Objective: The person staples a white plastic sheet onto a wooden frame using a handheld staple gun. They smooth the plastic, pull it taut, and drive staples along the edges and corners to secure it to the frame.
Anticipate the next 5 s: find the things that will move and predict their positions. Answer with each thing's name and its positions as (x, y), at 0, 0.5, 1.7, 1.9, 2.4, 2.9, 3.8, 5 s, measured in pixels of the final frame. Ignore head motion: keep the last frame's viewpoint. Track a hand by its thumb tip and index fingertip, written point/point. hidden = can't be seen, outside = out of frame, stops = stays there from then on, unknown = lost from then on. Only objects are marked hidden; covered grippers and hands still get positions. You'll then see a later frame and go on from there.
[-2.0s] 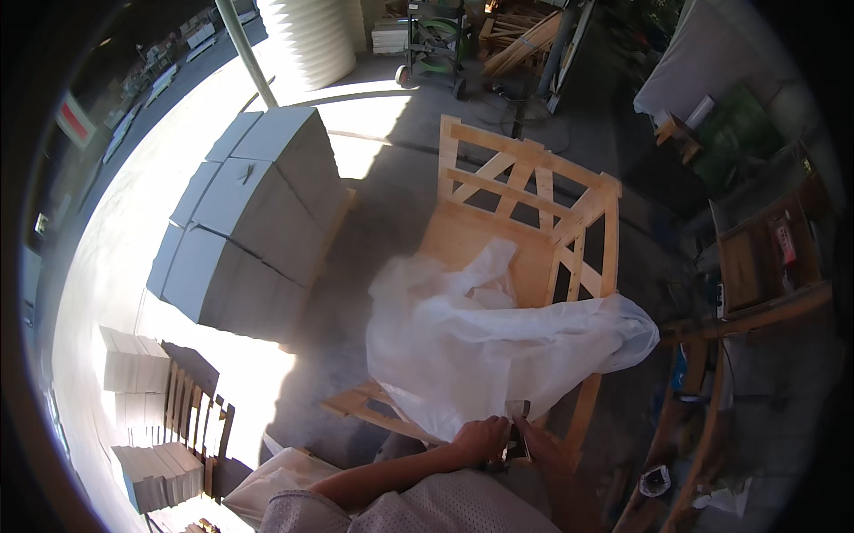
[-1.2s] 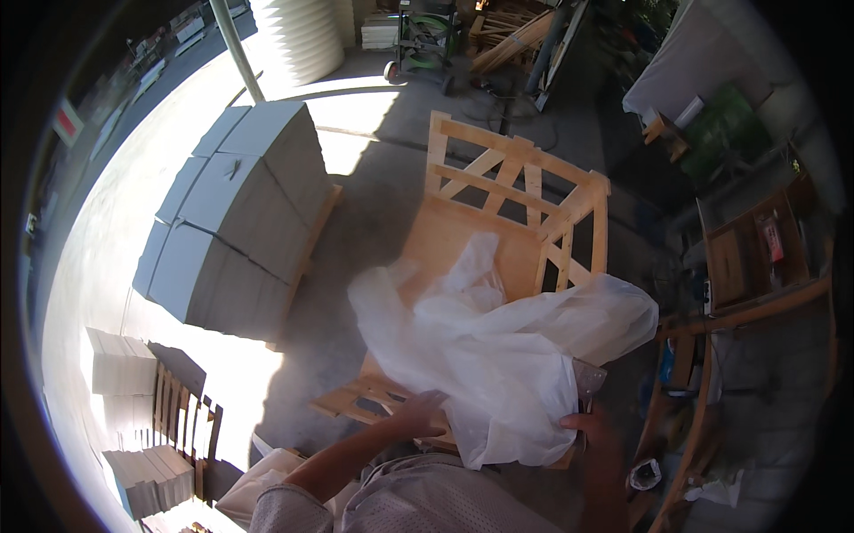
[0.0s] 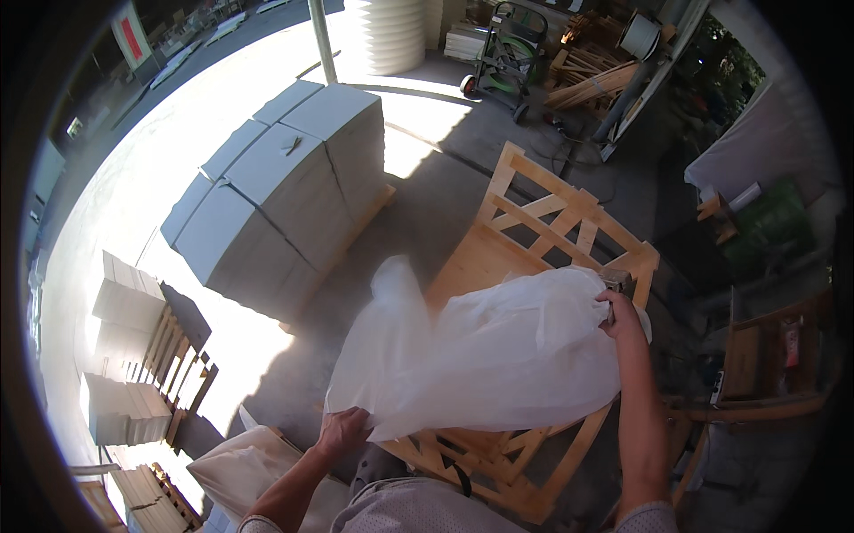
white translucent plastic sheet: (480, 353) (501, 313) (502, 373) (530, 380) (540, 357) (512, 380) (498, 413) (480, 415)
metal staple gun with yellow grip: (617, 288) (623, 214) (580, 463) (635, 462) hidden hidden hidden (585, 516)
left hand: (371, 429)/(364, 421) (450, 450)/(450, 440) (438, 428)/(436, 425) (406, 386)/(405, 384) (352, 300)/(359, 282) (333, 413)/(335, 403) (311, 445)/(311, 442) (368, 500)/(369, 485)
right hand: (598, 296)/(595, 294) (610, 230)/(605, 231) (570, 448)/(572, 438) (642, 439)/(643, 424) (696, 419)/(701, 407) (654, 457)/(659, 454) (661, 484)/(666, 476) (579, 515)/(581, 522)

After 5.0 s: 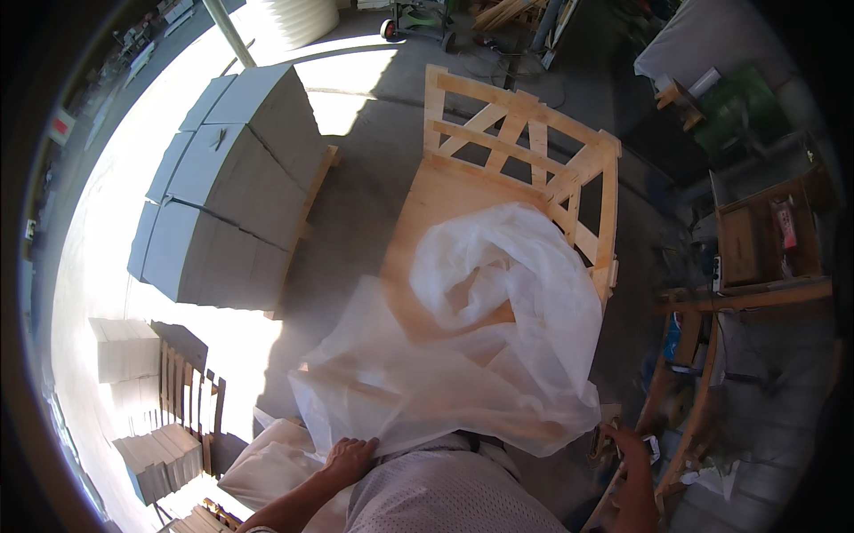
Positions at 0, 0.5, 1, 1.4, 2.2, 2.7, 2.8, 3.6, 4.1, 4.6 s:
white translucent plastic sheet: (467, 344) (482, 343) (461, 345) (485, 355) (473, 353) (479, 356) (480, 358) (480, 345) (485, 353) (486, 365)
metal staple gun with yellow grip: (608, 430) (573, 430) (544, 414) (674, 328) (473, 394) (528, 426) (532, 433) (436, 374) (425, 389) (470, 371)
left hand: (378, 461)/(375, 445) (375, 460)/(381, 445) (377, 459)/(383, 442) (397, 466)/(407, 450) (414, 485)/(423, 472) (394, 444)/(390, 435) (413, 401)/(410, 390) (513, 437)/(512, 440) (406, 350)/(399, 341) (377, 365)/(365, 354)
right hand: (602, 430)/(607, 438) (573, 440)/(575, 433) (545, 414)/(549, 413) (666, 346)/(673, 345) (483, 399)/(486, 399) (541, 435)/(544, 434) (547, 442)/(551, 442) (441, 375)/(442, 377) (427, 388)/(429, 385) (471, 377)/(475, 378)

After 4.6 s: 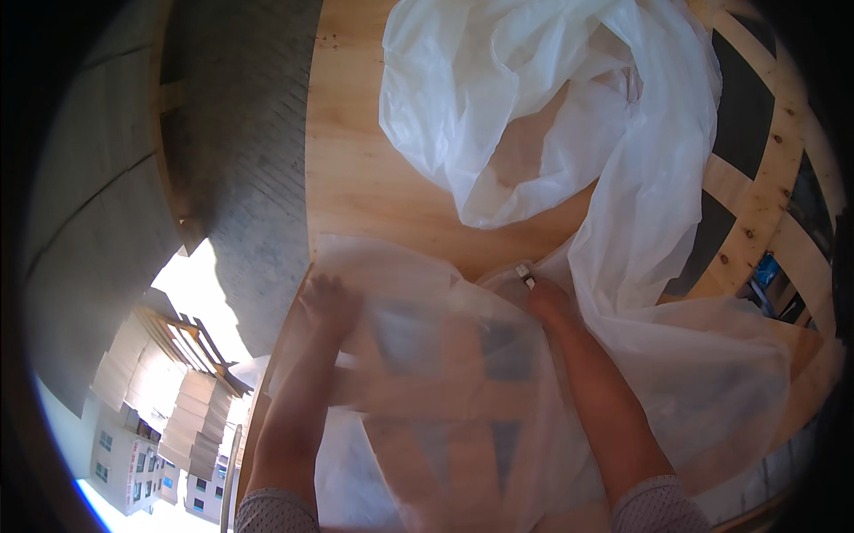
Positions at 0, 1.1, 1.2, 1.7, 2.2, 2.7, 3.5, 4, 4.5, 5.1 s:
white translucent plastic sheet: (560, 286) (544, 282) (544, 282) (543, 285) (544, 275) (551, 282) (586, 297) (574, 298) (572, 299) (564, 296)
metal staple gun with yellow grip: (528, 280) (441, 327) (441, 327) (400, 304) (346, 267) (476, 254) (643, 230) (543, 247) (536, 217) (536, 217)
left hand: (356, 297)/(332, 274) (369, 283)/(352, 268) (367, 287)/(350, 270) (363, 301)/(340, 277) (357, 295)/(336, 274) (344, 289)/(329, 277) (600, 396)/(590, 376) (607, 421)/(607, 395) (606, 430)/(606, 407) (608, 444)/(608, 420)
right hand: (531, 296)/(536, 292) (455, 342)/(461, 327) (456, 342)/(462, 328) (383, 302)/(398, 303) (334, 273)/(352, 277) (464, 255)/(473, 270) (630, 252)/(636, 254) (539, 266)/(553, 245) (570, 287)/(575, 277) (562, 269)/(564, 259)

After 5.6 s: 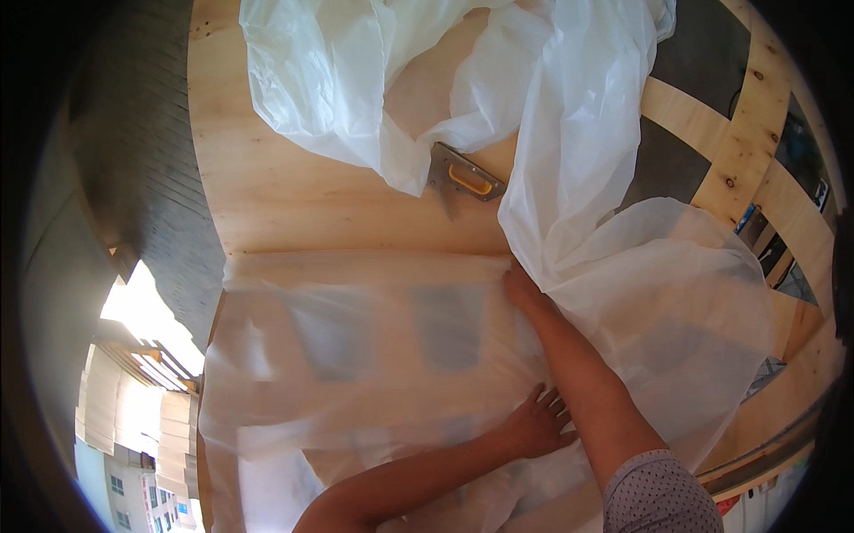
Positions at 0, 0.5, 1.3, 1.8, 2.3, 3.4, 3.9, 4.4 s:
white translucent plastic sheet: (507, 273) (495, 275) (500, 276) (497, 273) (503, 269) (502, 263) (489, 263) (475, 268)
metal staple gun with yellow grip: (464, 177) (464, 177) (464, 177) (464, 177) (462, 174) (525, 277) (417, 277) (490, 275)
left hand: (574, 434)/(574, 405) (574, 439)/(574, 410) (572, 444)/(578, 418) (579, 440)/(583, 410) (582, 437)/(589, 409) (577, 445)/(574, 421) (583, 446)/(587, 424) (541, 416)/(531, 394)
right hand: (511, 272)/(518, 263) (508, 244)/(519, 236) (485, 276)/(503, 265) (496, 266)/(518, 246) (441, 203)/(463, 180) (505, 262)/(519, 271) (393, 265)/(412, 272) (478, 280)/(488, 291)

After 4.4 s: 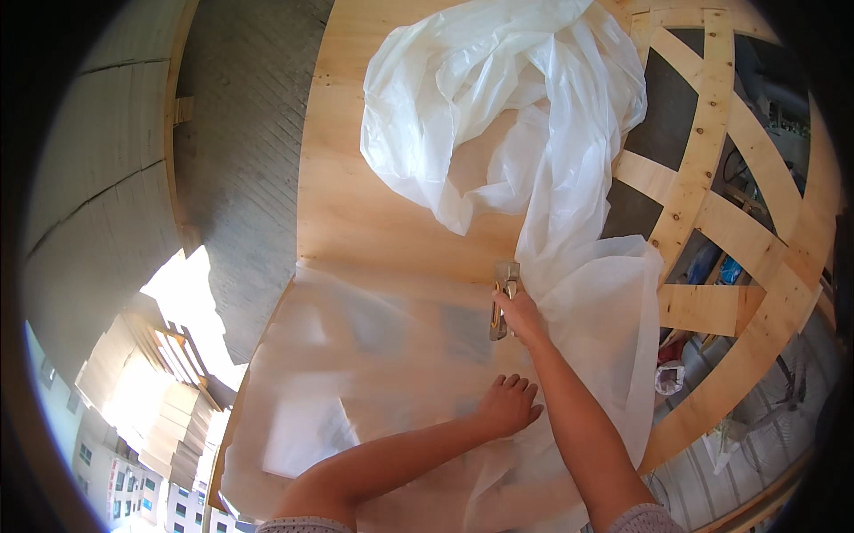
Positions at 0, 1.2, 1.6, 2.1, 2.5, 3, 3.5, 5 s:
white translucent plastic sheet: (494, 286) (511, 394) (517, 418) (508, 453) (514, 530) (478, 492) (448, 434) (405, 357)
metal staple gun with yellow grip: (504, 298) (480, 516) (484, 513) outside outside outside (546, 522) (325, 344)
left hand: (537, 406)/(529, 389) (260, 501)/(267, 488) outside/(247, 516) (227, 529)/(241, 526) (215, 525)/(230, 528) (240, 523)/(252, 525) (256, 471)/(262, 472) (255, 474)/(265, 456)
right hand: (495, 296)/(502, 308) outside outside/(502, 526) outside outside outside outside (277, 355)/(310, 357)

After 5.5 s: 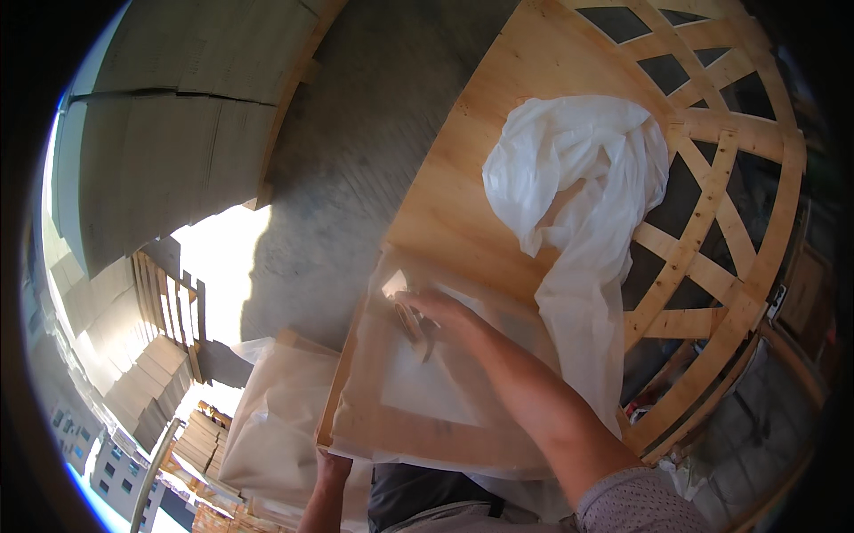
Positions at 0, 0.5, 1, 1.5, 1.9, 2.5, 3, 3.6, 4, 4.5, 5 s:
white translucent plastic sheet: (527, 306) (552, 311) (579, 322) (565, 319) (563, 317) (560, 319) (548, 316) (549, 321) (552, 320) (560, 323) (582, 341)
metal staple gun with yellow grip: (407, 314) (590, 347) (626, 346) (568, 369) (596, 380) (583, 379) (525, 366) (552, 444) (589, 405) (628, 454) (624, 435)
left hand: (347, 425)/(346, 414) (562, 481)/(552, 472) (600, 480)/(605, 463) (607, 472)/(611, 466) (598, 481)/(608, 469) (601, 480)/(609, 470) (607, 478)/(614, 469) (601, 479)/(610, 468) (599, 483)/(607, 471) (599, 493)/(602, 484) (596, 486)/(603, 476)
right hand: (401, 291)/(411, 312) (581, 344)/(590, 348) (621, 344)/(626, 350) (575, 383)/(576, 380) (590, 367)/(592, 376) (575, 367)/(580, 377) (510, 352)/(517, 359) (549, 446)/(553, 442) (588, 414)/(588, 420) (622, 453)/(631, 457) (627, 432)/(623, 438)

